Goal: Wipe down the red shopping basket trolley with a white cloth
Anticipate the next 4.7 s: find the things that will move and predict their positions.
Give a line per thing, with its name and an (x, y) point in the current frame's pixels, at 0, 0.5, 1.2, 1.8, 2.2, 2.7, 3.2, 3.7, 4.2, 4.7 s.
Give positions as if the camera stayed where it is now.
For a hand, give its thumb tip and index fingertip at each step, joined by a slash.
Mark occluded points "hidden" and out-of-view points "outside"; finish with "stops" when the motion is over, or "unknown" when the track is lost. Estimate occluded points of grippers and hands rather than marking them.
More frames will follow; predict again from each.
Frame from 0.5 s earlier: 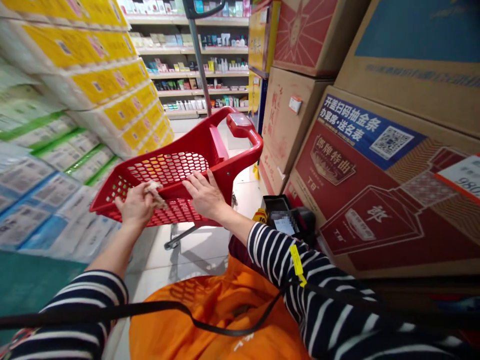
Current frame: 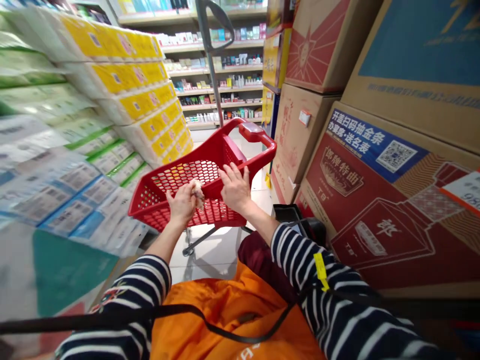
red shopping basket trolley: (204, 184) (196, 192) (189, 194) (189, 194) (189, 194) (189, 194) (189, 194) (190, 192) (188, 194) (180, 194)
white cloth: (197, 191) (183, 196) (139, 243) hidden hidden hidden hidden hidden hidden hidden
left hand: (193, 195)/(195, 183) (178, 204)/(180, 193) (139, 238)/(141, 239) (148, 261)/(145, 254) (165, 257)/(156, 246) (173, 250)/(168, 231) (187, 240)/(181, 221) (203, 233)/(199, 215) (212, 221)/(212, 202) (209, 219)/(209, 197)
right hand: (224, 187)/(218, 170) (231, 188)/(226, 176) (153, 251)/(139, 235) (144, 229)/(132, 229) (167, 233)/(157, 232) (182, 230)/(174, 228) (202, 226)/(196, 223) (218, 225)/(212, 222) (231, 212)/(224, 209) (233, 208)/(222, 206)

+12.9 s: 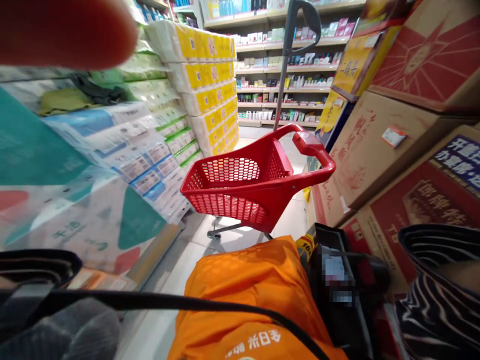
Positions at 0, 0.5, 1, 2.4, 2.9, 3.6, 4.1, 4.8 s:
red shopping basket trolley: (241, 187) (240, 186) (239, 185) (240, 177) (241, 179) (248, 175) (257, 175) (255, 174)
white cloth: hidden (311, 151) (311, 156) (253, 179) (240, 190) (249, 202) (255, 198) (260, 187)

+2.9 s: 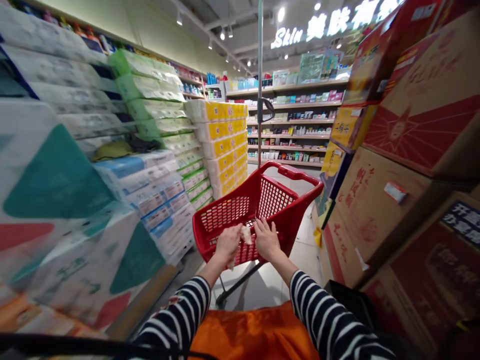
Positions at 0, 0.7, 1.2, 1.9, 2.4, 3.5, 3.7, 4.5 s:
red shopping basket trolley: (247, 222) (254, 217) (263, 220) (261, 220) (252, 221) (256, 215) stops
white cloth: (245, 234) (255, 249) (261, 245) (266, 234) (276, 231) (265, 243) (274, 238) (236, 244)
left hand: (236, 234)/(239, 227) (242, 258)/(249, 247) (258, 245)/(260, 244) (267, 239)/(265, 237) (234, 250)/(235, 236) (231, 250)/(238, 238) (231, 248)/(239, 237) (228, 245)/(236, 235)
right hand: (260, 233)/(256, 220) (272, 241)/(265, 225) (265, 251)/(265, 236) (264, 247)/(270, 230) (282, 242)/(277, 230) (264, 245)/(261, 239) (271, 244)/(267, 238) (242, 248)/(238, 242)

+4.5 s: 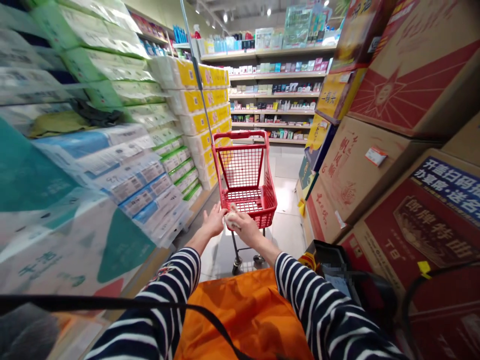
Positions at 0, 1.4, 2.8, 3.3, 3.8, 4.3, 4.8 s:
red shopping basket trolley: (246, 188) (242, 194) (242, 191) (241, 192) (241, 192) (249, 196) (256, 195)
white cloth: (229, 219) (242, 222) (267, 218) (270, 215) (252, 209) (272, 207) (272, 216)
left hand: (221, 221)/(228, 212) (228, 246)/(231, 232) (256, 238)/(261, 221) (239, 229)/(240, 212) (233, 230)/(234, 213) (237, 227)/(240, 217) (262, 232)/(263, 224)
right hand: (236, 223)/(232, 218) (247, 231)/(239, 226) (265, 225)/(264, 217) (269, 222)/(268, 213) (255, 215)/(250, 205) (274, 217)/(268, 207) (276, 226)/(269, 216)

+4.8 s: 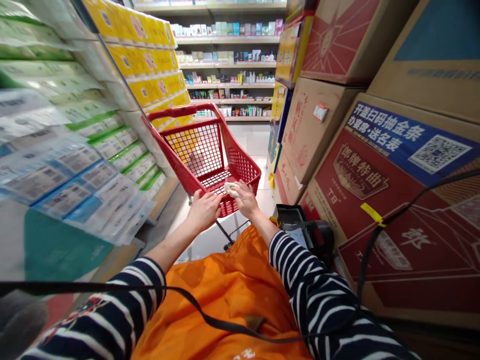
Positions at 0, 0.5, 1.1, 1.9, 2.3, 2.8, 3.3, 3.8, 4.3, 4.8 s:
red shopping basket trolley: (210, 168) (216, 163) (208, 167) (205, 175) (209, 174) (209, 172) (210, 173) (211, 174) (219, 176) (209, 173)
white cloth: (231, 188) (227, 190) (255, 181) (234, 173) (254, 173) (230, 175) (206, 172) (192, 170) (186, 169) (204, 173)
left hand: (220, 205)/(222, 198) (225, 190)/(225, 189) (207, 183)/(209, 171) (192, 191)/(193, 171) (182, 189)/(185, 169) (176, 188)/(179, 168) (171, 188)/(173, 167) (166, 184)/(168, 165) (187, 171)/(191, 168) (200, 176)/(206, 172)
right hand: (236, 197)/(228, 189) (233, 196)/(228, 187) (253, 187)/(250, 179) (234, 179)/(232, 169) (252, 178)/(252, 171) (233, 178)/(232, 169) (208, 178)/(206, 168) (195, 175)/(195, 165) (219, 181)/(217, 163) (250, 186)/(249, 174)

